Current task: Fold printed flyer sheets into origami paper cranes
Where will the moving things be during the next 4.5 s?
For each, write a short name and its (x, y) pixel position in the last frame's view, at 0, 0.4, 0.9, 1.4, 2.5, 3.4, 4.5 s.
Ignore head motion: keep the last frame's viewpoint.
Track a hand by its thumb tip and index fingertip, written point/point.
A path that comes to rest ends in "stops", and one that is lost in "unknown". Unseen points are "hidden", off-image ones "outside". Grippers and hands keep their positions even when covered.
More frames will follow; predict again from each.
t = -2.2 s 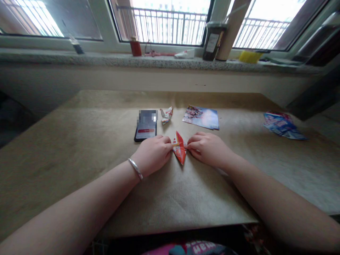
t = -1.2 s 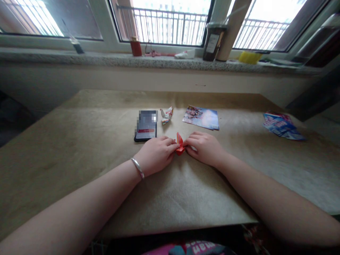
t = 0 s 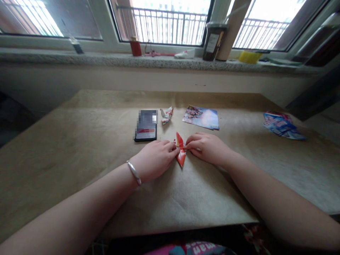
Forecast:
left hand: (174, 158)/(180, 152) (174, 159)/(181, 156) (172, 156)/(179, 156) (176, 156)/(187, 152) (177, 155)/(178, 144) (176, 147)/(179, 146) (176, 155)/(184, 157)
right hand: (190, 149)/(185, 151) (191, 149)/(185, 152) (191, 149)/(186, 151) (186, 149)/(184, 141) (184, 154)/(180, 146) (189, 147)/(188, 147) (187, 153)/(181, 153)

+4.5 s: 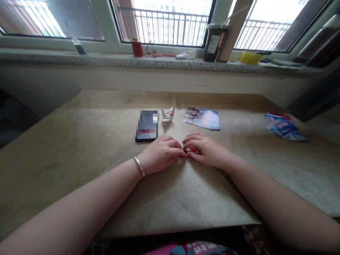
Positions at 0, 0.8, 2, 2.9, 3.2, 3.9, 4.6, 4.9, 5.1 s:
left hand: (178, 154)/(186, 157) (174, 150)/(177, 150) (178, 151)/(180, 143) (176, 149)/(177, 149) (176, 148)/(179, 148) (175, 151)/(179, 151) stops
right hand: (190, 153)/(183, 153) (189, 148)/(188, 147) (186, 149)/(186, 144) (188, 150)/(187, 149) (188, 147)/(187, 148) (188, 150)/(184, 152) (190, 154)/(184, 152) (192, 152)/(185, 154) (194, 152)/(188, 155)

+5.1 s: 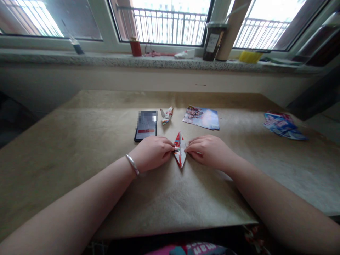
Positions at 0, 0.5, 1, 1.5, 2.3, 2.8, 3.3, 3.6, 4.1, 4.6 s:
left hand: (171, 152)/(176, 153) (170, 153)/(176, 152) (176, 155)/(182, 152) (178, 156)/(183, 150) (173, 159)/(182, 151) (172, 153)/(173, 153) (173, 152)/(175, 150) (176, 154)/(177, 151) (177, 154)/(179, 151) (177, 155)/(179, 154)
right hand: (191, 152)/(185, 154) (191, 151)/(184, 150) (187, 149)/(180, 143) (186, 149)/(180, 149) (188, 150)/(183, 151) (195, 148)/(192, 151) (193, 147)/(195, 148) (185, 151)/(182, 151) (183, 152)/(185, 153) (182, 152)/(185, 152)

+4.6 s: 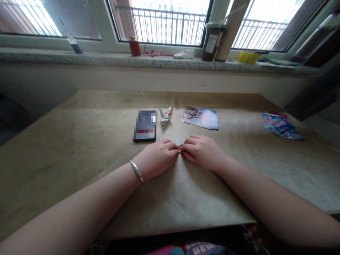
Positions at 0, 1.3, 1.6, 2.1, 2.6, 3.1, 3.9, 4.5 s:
left hand: (177, 156)/(179, 155) (175, 154)/(182, 151) (176, 154)/(181, 152) (178, 155)/(182, 152) (176, 156)/(179, 153) (172, 156)/(177, 153) (171, 155)/(175, 155) (169, 153)/(175, 155)
right hand: (182, 152)/(185, 152) (184, 146)/(187, 148) (184, 147)/(188, 148) (183, 147)/(187, 147) (185, 150)/(183, 153) (188, 150)/(185, 152) (189, 151)/(186, 152) (190, 151)/(185, 152)

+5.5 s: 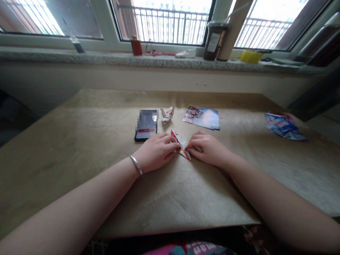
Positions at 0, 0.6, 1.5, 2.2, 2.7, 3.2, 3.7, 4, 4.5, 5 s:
left hand: (174, 153)/(181, 148) (176, 152)/(182, 148) (177, 152)/(174, 152) (176, 152)/(174, 153) (176, 153)/(176, 155) (175, 155)/(176, 155) (174, 154)/(177, 154) (174, 154)/(180, 153) (175, 154)/(178, 153) (176, 155)/(180, 157)
right hand: (189, 150)/(187, 153) (192, 150)/(185, 149) (184, 154)/(181, 151) (183, 155)/(182, 154) (183, 154)/(184, 154) (183, 153)/(183, 154) (184, 150)/(189, 152) (184, 149)/(189, 151) (184, 150)/(186, 150) (186, 153)/(185, 153)

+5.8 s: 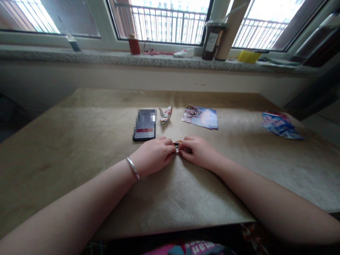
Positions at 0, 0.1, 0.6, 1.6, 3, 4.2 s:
right hand: (181, 152)/(180, 153) (181, 151)/(179, 153) (182, 149)/(186, 152) (185, 149)/(187, 150) (185, 150)/(182, 153) (190, 151)/(184, 153)

